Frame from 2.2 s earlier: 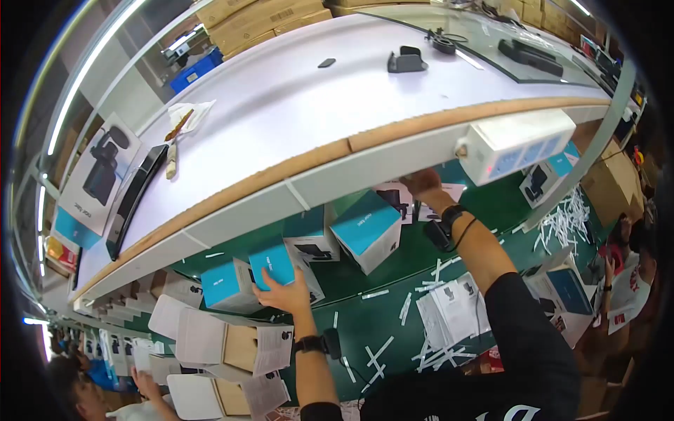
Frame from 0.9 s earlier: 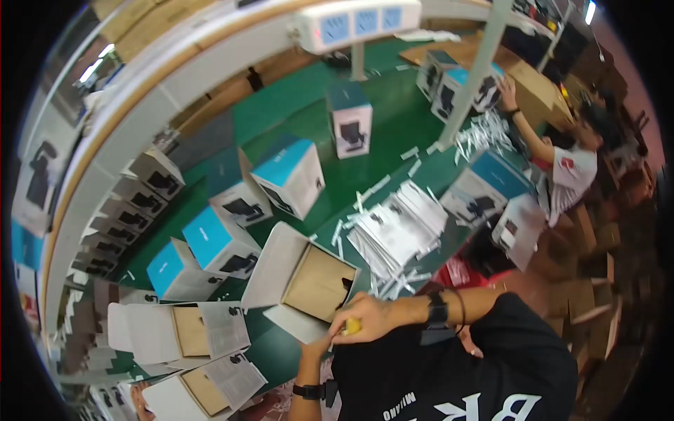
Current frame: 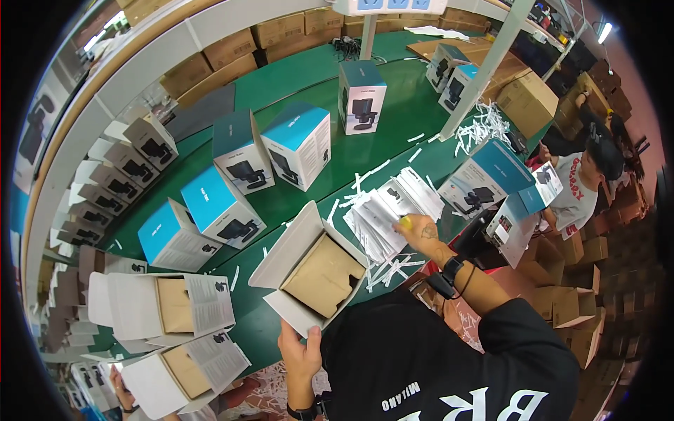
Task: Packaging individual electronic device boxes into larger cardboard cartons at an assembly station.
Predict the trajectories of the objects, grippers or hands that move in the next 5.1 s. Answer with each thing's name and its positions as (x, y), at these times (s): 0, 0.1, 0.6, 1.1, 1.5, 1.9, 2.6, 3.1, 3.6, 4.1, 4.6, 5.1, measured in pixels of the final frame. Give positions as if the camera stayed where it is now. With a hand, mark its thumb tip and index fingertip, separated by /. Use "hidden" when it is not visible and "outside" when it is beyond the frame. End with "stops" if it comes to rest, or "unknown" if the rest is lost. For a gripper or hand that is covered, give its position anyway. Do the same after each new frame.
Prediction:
teal and white product box: (316, 274) (315, 275) (297, 284) (285, 276) (294, 285) (285, 279) (267, 288) (271, 296) (266, 297) (254, 302) (239, 303) (225, 297)
yellow utility knife: (405, 223) (421, 211) (397, 276) (270, 306) (321, 327) (286, 310) (328, 266) (325, 273) (322, 275) (328, 299) (271, 299) (261, 301)
white instruction leaflet: (381, 219) (396, 201) (342, 288) (321, 315) (277, 322) (270, 314) hidden hidden hidden hidden hidden hidden
left hand: (317, 328)/(298, 308) (312, 328)/(295, 312) (300, 332)/(284, 314) (296, 341)/(287, 326) (286, 330)/(271, 315) (282, 335)/(265, 318) (307, 321)/(281, 295) (329, 321)/(293, 287) (325, 322)/(289, 289) (323, 323)/(288, 290) (317, 315)/(301, 307) (317, 316)/(302, 307)
right hand: (397, 227)/(405, 227) (407, 212)/(414, 217) (382, 277)/(367, 259) (285, 309)/(286, 300) (315, 341)/(308, 325) (292, 313)/(293, 305) (315, 287)/(318, 254) (325, 278)/(325, 270) (319, 281)/(317, 279) (324, 312)/(344, 314) (285, 303)/(276, 291) (259, 304)/(260, 293)

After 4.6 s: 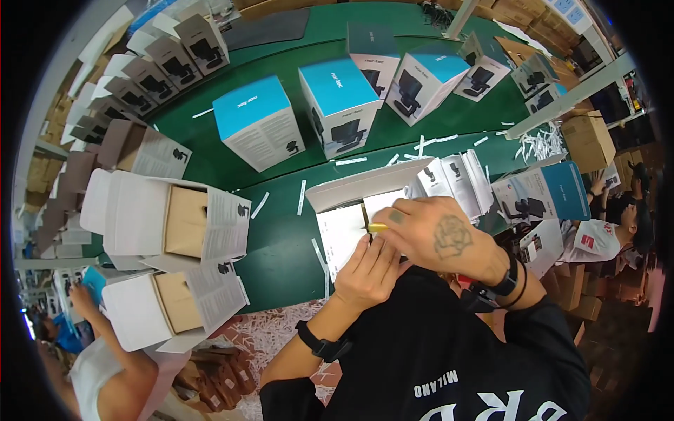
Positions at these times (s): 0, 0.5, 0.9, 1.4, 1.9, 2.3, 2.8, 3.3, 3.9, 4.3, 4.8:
teal and white product box: (363, 219) (359, 205) (356, 205) (358, 213) (350, 213) (346, 215) (335, 223) (311, 237) (309, 247) (303, 248) (294, 246)
yellow utility knife: (377, 227) (349, 229) (333, 236) (327, 236) (335, 231) (311, 242) (448, 175) (375, 222) (369, 286) (361, 283) (343, 288)
left hand: (406, 261)/(393, 247) (403, 262)/(395, 247) (395, 267)/(389, 253) (390, 267)/(385, 259) (393, 269)/(381, 256) (384, 271)/(377, 264) (379, 260)/(368, 249) (351, 271)/(343, 249) (322, 281)/(325, 248) (317, 280)/(318, 255) (310, 278)/(315, 260)
right hand: (392, 236)/(388, 219) (347, 232)/(350, 219) (329, 244)/(329, 229) (328, 245)/(324, 223) (339, 234)/(337, 221) (312, 252)/(313, 233) (439, 182)/(449, 169) (351, 233)/(344, 191) (369, 288)/(363, 283) (358, 282)/(353, 279) (337, 277)/(336, 277)

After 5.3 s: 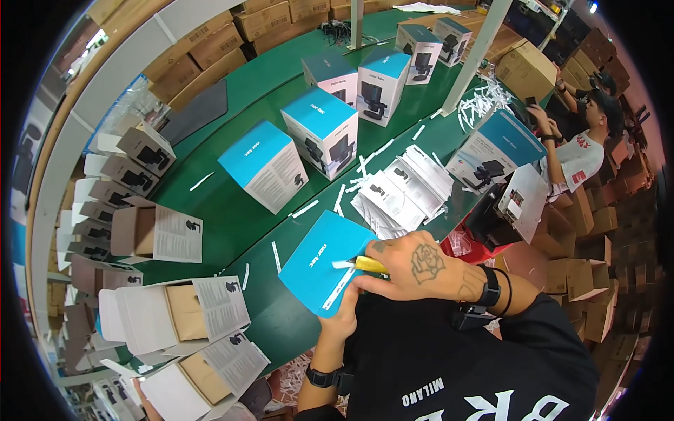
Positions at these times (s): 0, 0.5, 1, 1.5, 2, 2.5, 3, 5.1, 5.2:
teal and white product box: (325, 263) (320, 267) (310, 269) (300, 274) (299, 275) (297, 276) (289, 279) (291, 267) (289, 265)
yellow utility knife: (369, 264) (362, 268) (402, 247) (356, 280) (351, 285) (362, 292) (346, 307) (357, 277) (357, 275)
left hand: (352, 282)/(347, 268) (349, 287)/(345, 275) (332, 293)/(330, 276) (321, 331)/(310, 307) (307, 311)/(285, 291) (300, 322)/(289, 302) (329, 302)/(309, 267) (312, 310)/(276, 259) (311, 310)/(276, 259)
right hand: (363, 273)/(376, 257) (353, 277)/(363, 264) (381, 264)/(371, 224) (345, 284)/(342, 271) (345, 284)/(341, 276) (356, 286)/(345, 285) (346, 293)/(329, 291) (343, 278)/(339, 271) (346, 280)/(340, 273)

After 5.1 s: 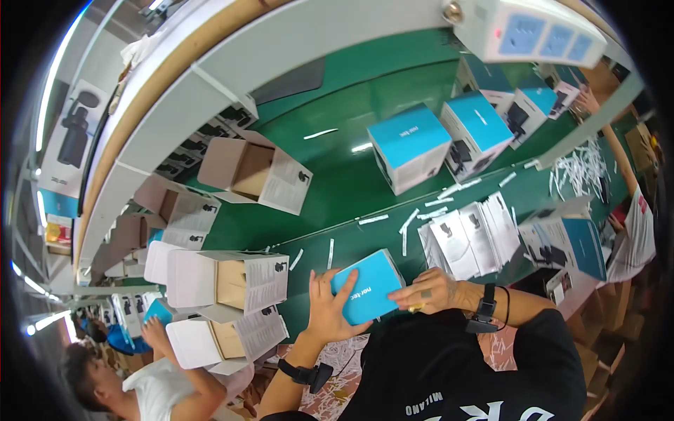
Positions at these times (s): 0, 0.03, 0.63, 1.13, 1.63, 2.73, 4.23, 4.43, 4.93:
teal and white product box: (368, 287) (367, 284) (337, 199) (318, 137) (337, 146) stops
teal and white product box: (259, 174) (259, 174) (259, 174) (259, 174) (270, 166) (340, 277) (337, 287) (336, 287) (350, 285)
yellow utility knife: (415, 308) (415, 306) (431, 232) (499, 250) (499, 253) (274, 284) (385, 296) (383, 296) (382, 306)
white instruction leaflet: (479, 234) (479, 234) (479, 234) (479, 234) (476, 239) (312, 331) hidden hidden hidden
left hand: (367, 318)/(356, 272) (367, 318)/(356, 272) (346, 229)/(311, 197) (321, 170)/(303, 156) (256, 185)/(254, 194) (306, 334)/(307, 336) (369, 341)/(348, 296) (368, 341)/(347, 296) (373, 341)/(351, 302)
right hand: (403, 303)/(403, 298) (405, 305)/(403, 300) (407, 238)/(410, 225) (496, 248)/(501, 241) (497, 255)/(501, 252) (293, 292)/(287, 281) (385, 300)/(387, 292) (384, 300)/(385, 297) (376, 317)/(385, 309)

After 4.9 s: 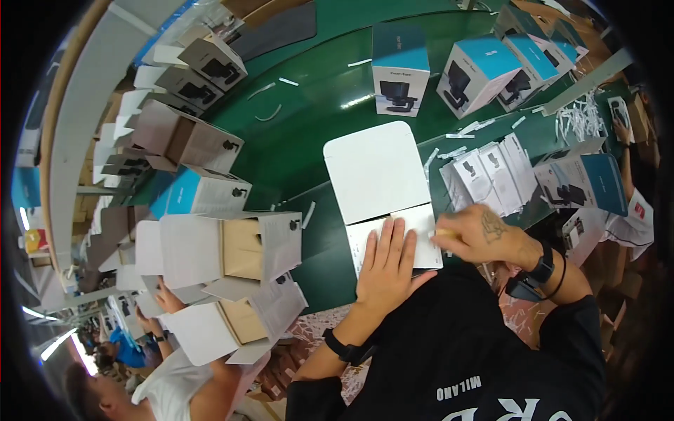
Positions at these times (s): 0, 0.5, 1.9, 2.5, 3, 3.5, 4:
teal and white product box: (388, 221) (376, 221) (355, 226) (344, 229) (330, 235) (339, 261) (335, 263)
yellow utility knife: (442, 233) (457, 222) (349, 245) (326, 260) (395, 174) (397, 266) (407, 297)
left hand: (428, 275)/(405, 234) (419, 273)/(397, 247) (400, 276)/(394, 266) (391, 278)/(385, 272) (386, 278)/(379, 260) (355, 288)/(365, 264) (357, 290)/(368, 269)
right hand: (440, 244)/(444, 236) (448, 253)/(444, 211) (348, 252)/(356, 240) (328, 267)/(332, 256) (384, 182)/(388, 152) (406, 271)/(394, 253) (410, 302)/(403, 288)

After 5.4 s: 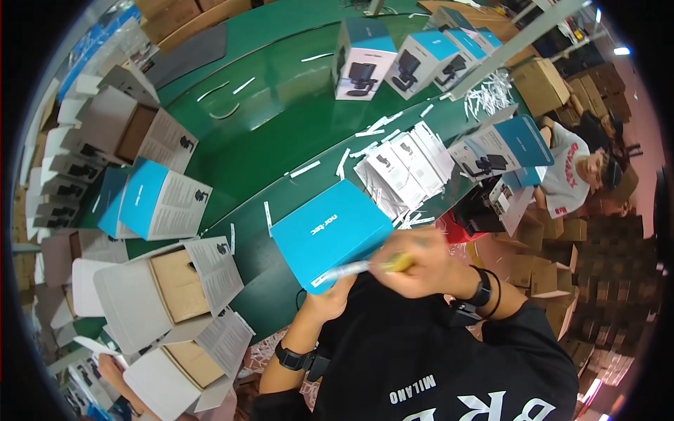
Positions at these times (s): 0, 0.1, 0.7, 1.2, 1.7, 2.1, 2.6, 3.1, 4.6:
teal and white product box: (332, 235) (335, 234) (316, 242) (305, 249) (296, 253) (292, 258) (290, 255) (289, 261) (260, 147)
yellow utility knife: (398, 262) (469, 214) (385, 250) (367, 266) (352, 281) (351, 293) (350, 292) (347, 303) (420, 244)
white tape backing strip: (340, 273) (415, 249) hidden hidden hidden hidden hidden hidden hidden
left hand: (354, 266)/(354, 250) (356, 267)/(355, 250) (333, 272)/(328, 243) (323, 309)/(315, 278) (299, 292)/(265, 262) (285, 301)/(272, 275) (291, 300)/(270, 273) (322, 297)/(320, 249) (274, 187)/(247, 138)
right hand: (385, 264)/(391, 255) (419, 231)/(427, 215) (364, 262)/(358, 233) (349, 268)/(347, 252) (342, 273)/(338, 266) (340, 281)/(337, 275) (338, 278)/(335, 274) (337, 289)/(331, 288) (407, 250)/(404, 237)

